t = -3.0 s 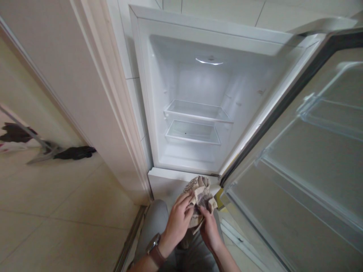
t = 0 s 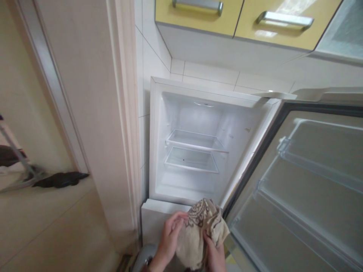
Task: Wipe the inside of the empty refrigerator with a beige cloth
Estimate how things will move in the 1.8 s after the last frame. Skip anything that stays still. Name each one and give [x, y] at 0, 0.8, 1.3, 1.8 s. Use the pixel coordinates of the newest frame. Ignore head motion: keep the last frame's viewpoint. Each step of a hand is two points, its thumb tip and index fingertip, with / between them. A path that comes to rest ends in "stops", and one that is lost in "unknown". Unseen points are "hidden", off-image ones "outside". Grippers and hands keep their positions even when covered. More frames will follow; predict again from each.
beige patterned cloth: [201, 230] [182, 147] [175, 115] [175, 110]
left hand: [181, 218]/[187, 218] [179, 203]/[183, 189] [179, 201]/[183, 189] [180, 194]/[183, 192]

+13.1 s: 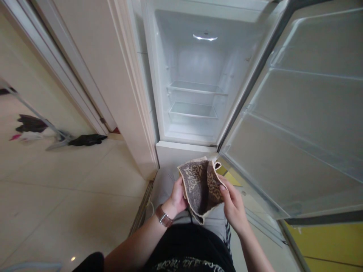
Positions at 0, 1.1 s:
left hand: [190, 173]/[199, 177] [203, 185]/[208, 183]
right hand: [220, 186]/[212, 176] [211, 184]/[211, 183]

